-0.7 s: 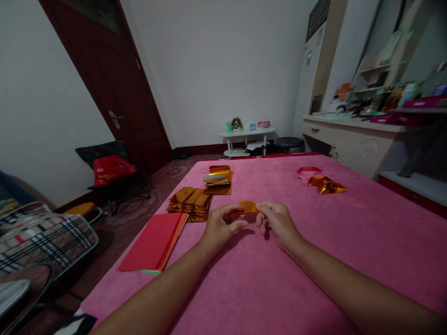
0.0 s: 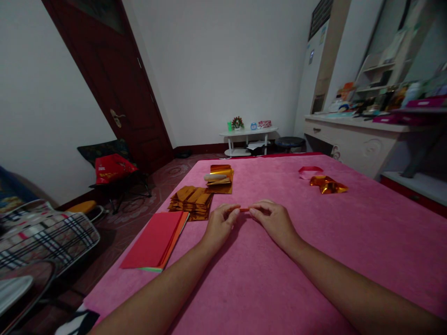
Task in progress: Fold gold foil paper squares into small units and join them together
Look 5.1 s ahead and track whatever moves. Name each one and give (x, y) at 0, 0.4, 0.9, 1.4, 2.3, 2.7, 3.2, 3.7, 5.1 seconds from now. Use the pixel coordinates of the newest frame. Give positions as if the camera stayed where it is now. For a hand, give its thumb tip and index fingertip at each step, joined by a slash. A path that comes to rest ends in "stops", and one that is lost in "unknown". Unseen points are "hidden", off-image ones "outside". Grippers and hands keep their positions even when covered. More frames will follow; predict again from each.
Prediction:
small folded gold foil unit: (244, 209) (243, 209) (241, 209) (244, 214) (245, 215) (242, 217) (245, 215) (242, 216) (236, 216)
left hand: (239, 210)/(242, 207) (240, 210)/(240, 202) (239, 212)/(240, 201) (240, 216)/(246, 209) (239, 211)/(233, 220) stops
right hand: (252, 209)/(249, 211) (252, 210)/(248, 209) (251, 212)/(247, 210) (249, 216)/(243, 211) (258, 208)/(259, 214) (256, 210)/(258, 217) (257, 205)/(259, 217) (252, 207)/(258, 221) (251, 208)/(256, 221)

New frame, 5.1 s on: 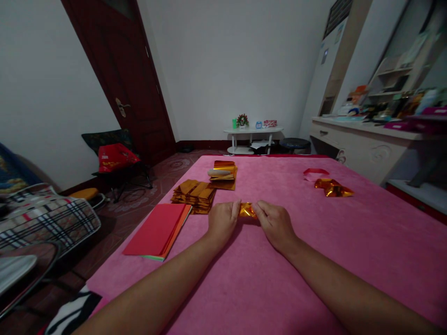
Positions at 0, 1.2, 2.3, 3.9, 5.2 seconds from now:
small folded gold foil unit: (247, 210) (304, 174) (357, 189) stops
left hand: (239, 200)/(238, 216) (239, 199)/(241, 215) (244, 211)/(242, 224) (215, 207)/(211, 203) outside
right hand: (255, 205)/(259, 219) (306, 183)/(303, 185) unknown

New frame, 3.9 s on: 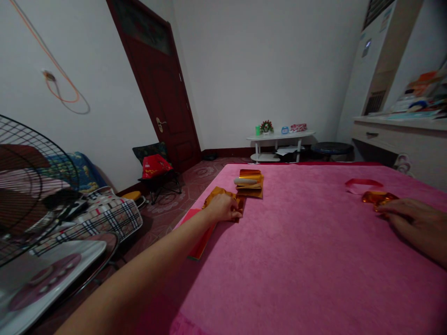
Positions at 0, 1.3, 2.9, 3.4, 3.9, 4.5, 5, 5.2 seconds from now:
creased gold foil sheet with white back: (222, 195) (240, 198) (284, 199) (286, 224) (294, 218) (290, 216) stops
left hand: (242, 216)/(238, 212) outside (265, 165)/(260, 173) (262, 210)/(260, 199) (280, 226)/(278, 214) (284, 218)/(270, 199) (280, 207)/(277, 207) (282, 208)/(278, 202)
right hand: (388, 214)/(378, 211) (389, 213)/(378, 212) (372, 204)/(358, 198) (310, 234)/(297, 233) (302, 217)/(305, 223) (295, 218)/(295, 209) (298, 208)/(296, 214) (299, 209)/(297, 212)

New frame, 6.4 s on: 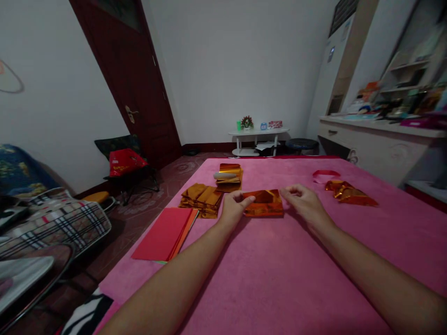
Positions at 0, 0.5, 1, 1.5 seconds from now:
right hand: (280, 185)/(286, 193) (276, 196)/(278, 203) (278, 195)/(275, 199) (278, 196)/(276, 197)

